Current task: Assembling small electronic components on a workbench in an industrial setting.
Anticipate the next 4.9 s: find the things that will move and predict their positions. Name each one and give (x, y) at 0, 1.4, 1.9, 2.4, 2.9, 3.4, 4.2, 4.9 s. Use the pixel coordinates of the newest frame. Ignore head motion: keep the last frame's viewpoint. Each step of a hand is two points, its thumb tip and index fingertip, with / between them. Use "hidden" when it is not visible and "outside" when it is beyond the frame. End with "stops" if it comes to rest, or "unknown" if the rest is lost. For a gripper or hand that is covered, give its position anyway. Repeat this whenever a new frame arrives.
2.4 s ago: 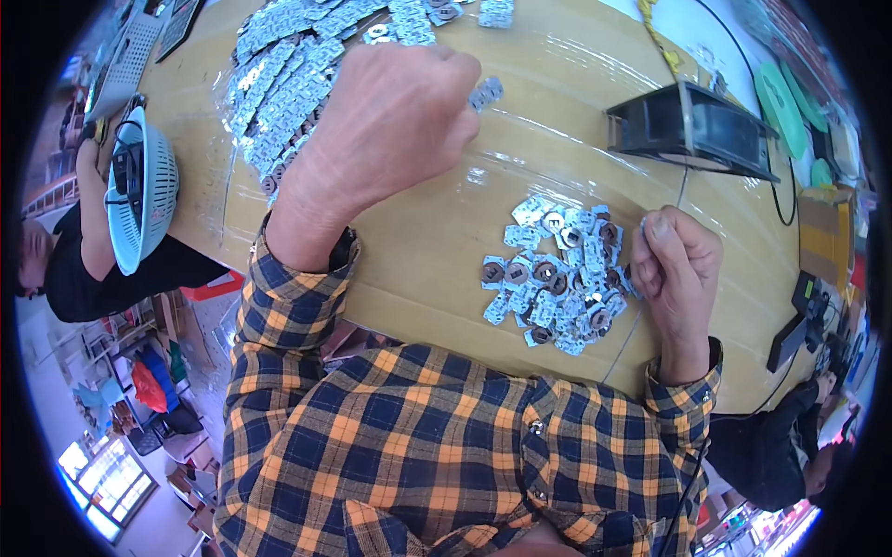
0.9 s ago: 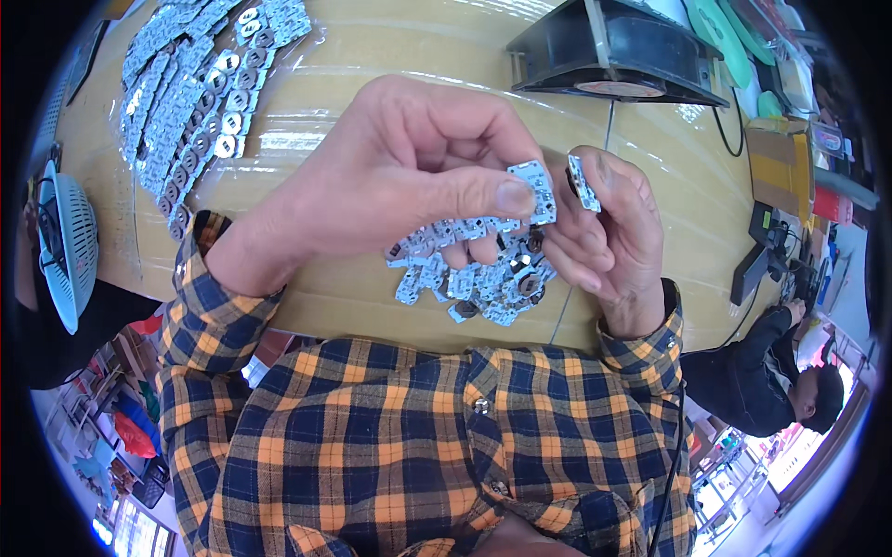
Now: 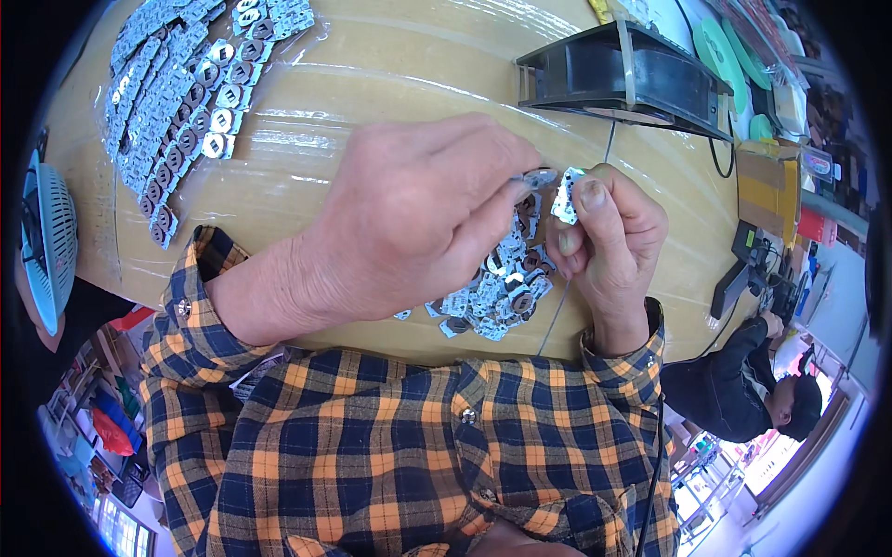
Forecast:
strip of small white circuit boards: (532, 180) (503, 190) (546, 184) (557, 183) (526, 193) (497, 203) (527, 206) (542, 189)
small white circuit board: hidden (589, 200) (578, 190) (572, 197) (570, 199) (545, 248) hidden hidden
left hand: (501, 185)/(533, 165) (535, 203)/(556, 174) (518, 187)/(567, 161) (521, 183)/(564, 158) (517, 192)/(554, 175) (496, 208)/(535, 205) (555, 218)/(554, 210) (519, 191)/(555, 169)
right hand: (583, 183)/(562, 215) (618, 176)/(592, 228) (593, 181)/(565, 210) (594, 181)/(564, 209) (595, 177)/(569, 220) (559, 221)/(561, 244) (607, 195)/(587, 248) (600, 190)/(576, 226)

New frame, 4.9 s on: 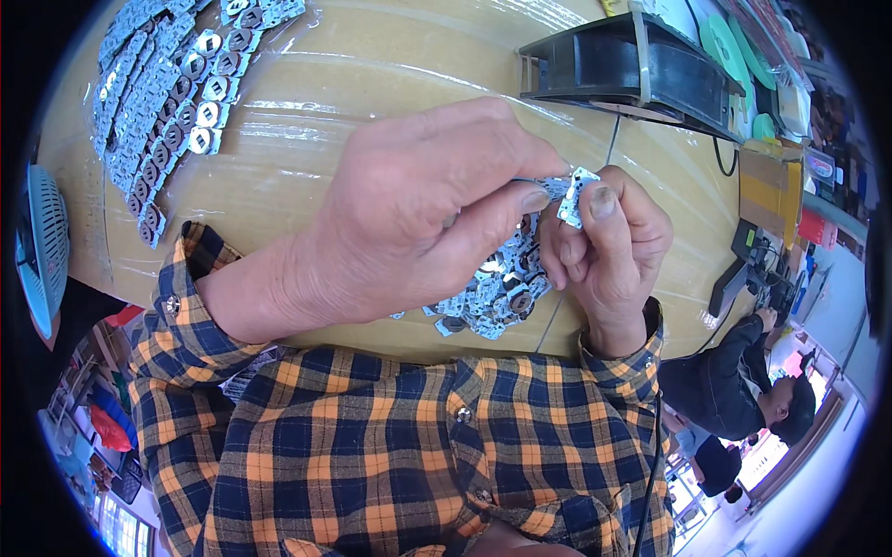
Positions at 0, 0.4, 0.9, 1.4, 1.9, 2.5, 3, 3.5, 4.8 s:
strip of small white circuit boards: (544, 187) (535, 162) (529, 163) (525, 193) (543, 202) (555, 186) (549, 197) (535, 186) (557, 192)
small white circuit board: hidden hidden hidden hidden (589, 216) (568, 202) (571, 203) hidden hidden
silver coin cell battery: hidden hidden (540, 215) (579, 213) hidden hidden hidden (573, 216) hidden
left hand: (518, 188)/(558, 166) (511, 177)/(548, 147) (510, 178)/(555, 160) (514, 205)/(544, 193) (552, 193)/(552, 194) (515, 187)/(561, 161) (519, 204)/(556, 177) (523, 200)/(545, 190) (521, 188)/(563, 172)
right hand: (604, 189)/(577, 225) (593, 182)/(568, 215) (545, 210)/(550, 227) (540, 224)/(556, 229) (606, 188)/(577, 250) (588, 186)/(573, 230) (594, 187)/(572, 228) (552, 225)/(561, 236) (594, 197)/(568, 228)

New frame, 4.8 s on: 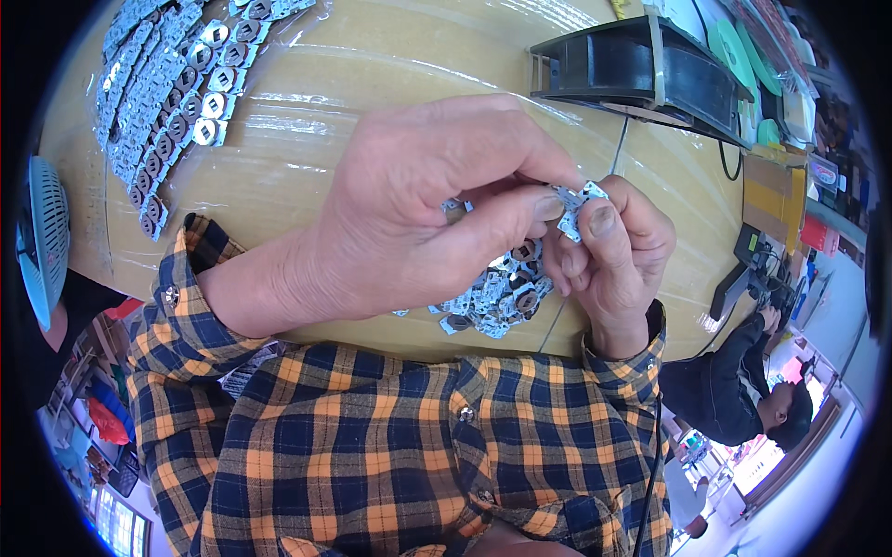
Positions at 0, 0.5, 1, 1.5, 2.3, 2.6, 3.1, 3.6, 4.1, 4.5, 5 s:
strip of small white circuit boards: (563, 196) (560, 190) (554, 167) (559, 195) (567, 202) (567, 212) (567, 235) (571, 203) (580, 182) (578, 187) (578, 197)
left hand: (526, 191)/(569, 176) (520, 183)/(565, 168) (525, 178)/(556, 148) (529, 192)/(564, 175) (547, 210)/(570, 191) (543, 211)/(569, 192) (552, 234)/(569, 219) (540, 245)/(563, 183) (532, 211)/(548, 175) (514, 183)/(533, 162) (543, 223)/(559, 189)
right hand: (600, 201)/(572, 232) (589, 198)/(568, 234) (592, 182)/(576, 230) (598, 186)/(583, 230) (567, 216)/(558, 243) (578, 209)/(557, 238) (598, 218)/(562, 259) (606, 189)/(565, 233) (606, 165)/(588, 217) (600, 168)/(581, 220) (602, 181)/(574, 229)

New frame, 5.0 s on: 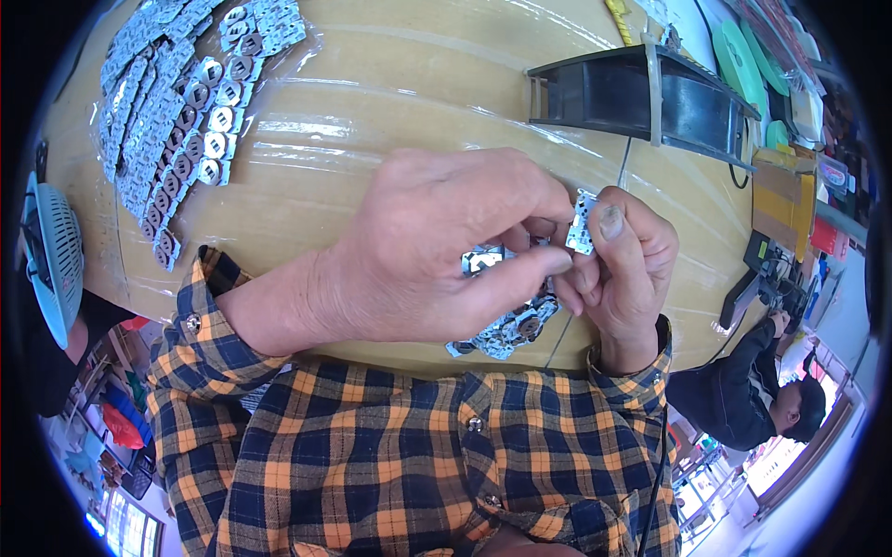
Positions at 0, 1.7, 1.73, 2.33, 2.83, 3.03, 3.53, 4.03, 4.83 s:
strip of small white circuit boards: hidden (421, 70) (422, 69) (495, 215) (497, 225) (498, 221) (510, 246) (549, 214) (548, 195)
small white circuit board: hidden hidden hidden hidden hidden hidden (586, 241) (575, 212) (563, 210)
left hand: (548, 250)/(562, 219) (406, 95)/(393, 52) (408, 94)/(397, 51) (491, 230)/(508, 200) (496, 237)/(511, 211) (493, 239)/(510, 205) (530, 252)/(525, 248) (503, 212)/(551, 190) (507, 198)/(538, 175)
right hand: (605, 205)/(579, 251) (599, 191)/(575, 228) (599, 190)/(576, 227) (583, 217)/(558, 248) (557, 238)/(552, 256) (555, 240)/(555, 252) (609, 216)/(577, 270) (593, 207)/(572, 235) (583, 200)/(563, 239)

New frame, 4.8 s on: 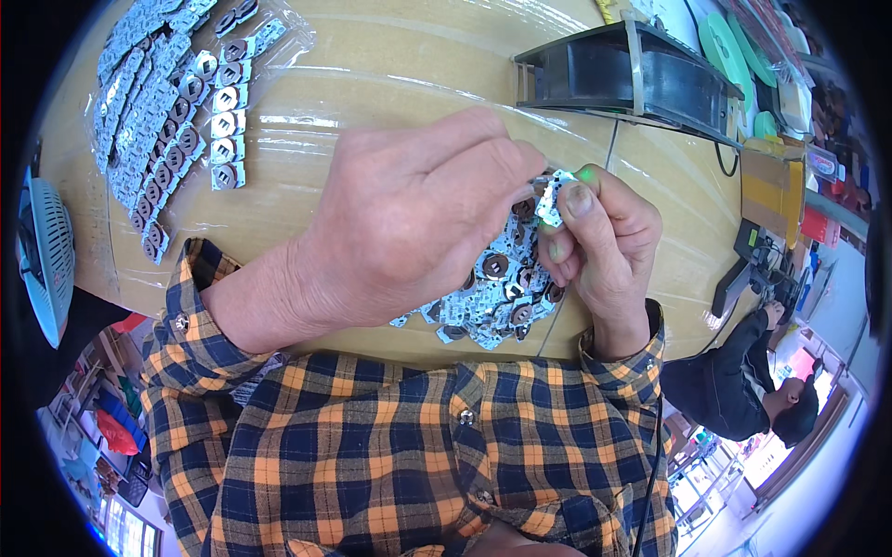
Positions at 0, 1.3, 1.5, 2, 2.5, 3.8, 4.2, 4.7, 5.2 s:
strip of small white circuit boards: (538, 181) (514, 235) (503, 201) (550, 186) (550, 197) hidden (534, 194) (484, 245) (482, 232)
small white circuit board: hidden hidden (575, 217) (540, 230) (563, 206) (561, 194) hidden hidden hidden
left hand: (497, 185)/(529, 161) (522, 242)/(520, 233) (537, 214)/(533, 211) (506, 187)/(545, 169) (510, 195)/(551, 175) (498, 197)/(552, 183) (507, 207)/(529, 189) (466, 263)/(493, 243) (480, 243)/(506, 227)
right hand: (573, 187)/(553, 227) (571, 220)/(558, 260) (603, 189)/(580, 251) (562, 214)/(538, 250) (587, 196)/(565, 234) (583, 179)/(560, 226) (535, 221)/(546, 246) (525, 234)/(527, 248) (534, 243)/(532, 252)

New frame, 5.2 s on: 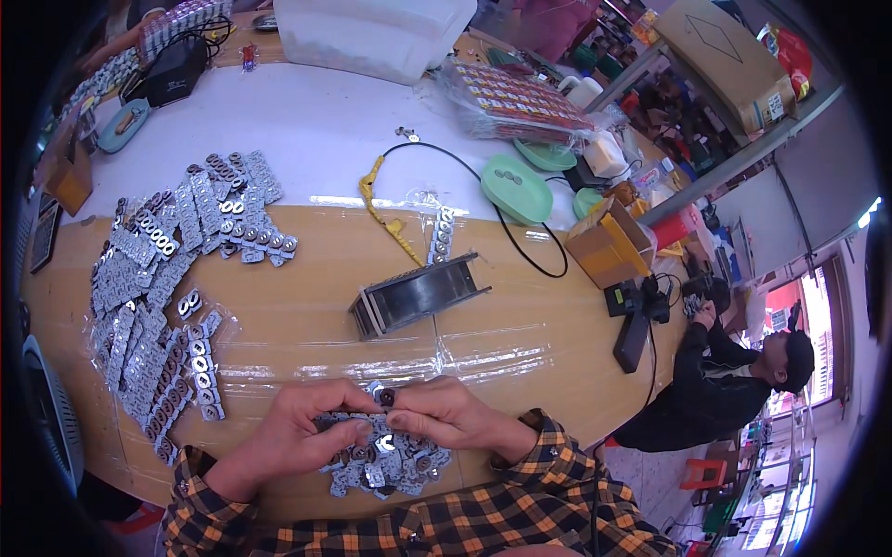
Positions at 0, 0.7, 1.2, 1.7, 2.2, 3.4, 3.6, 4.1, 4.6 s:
strip of small white circuit boards: (360, 421) (347, 409) (387, 385) (378, 389) (379, 389) (377, 404) (379, 406) (379, 403) (386, 419)
left hand: (360, 427)/(373, 413) (359, 419)/(352, 413) (369, 405)/(373, 383) (359, 404)/(365, 378) (360, 398)/(365, 375) (379, 410)/(383, 399) (384, 414)/(387, 403) (385, 411)/(388, 401) (385, 425)/(392, 414)
right hand: (394, 416)/(403, 422) (383, 410)/(398, 413) (414, 373)/(407, 398) (409, 377)/(408, 403) (409, 373)/(422, 404) (411, 412)/(427, 424) (425, 400)/(437, 415) (414, 408)/(426, 414) (411, 433)/(415, 424)

